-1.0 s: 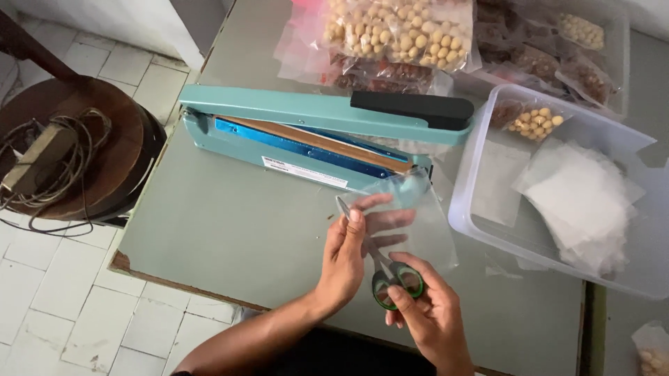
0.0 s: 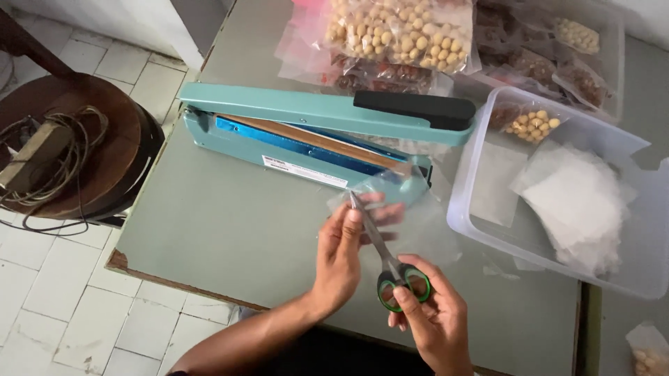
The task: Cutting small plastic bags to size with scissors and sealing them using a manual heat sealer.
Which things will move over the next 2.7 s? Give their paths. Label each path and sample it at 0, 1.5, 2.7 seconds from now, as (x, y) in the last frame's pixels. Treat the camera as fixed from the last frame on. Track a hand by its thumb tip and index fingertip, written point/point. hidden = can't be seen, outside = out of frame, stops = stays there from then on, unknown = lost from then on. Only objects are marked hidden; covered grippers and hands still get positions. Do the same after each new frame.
left hand: (350, 209)/(380, 196) (354, 214)/(395, 202) (351, 214)/(392, 198)

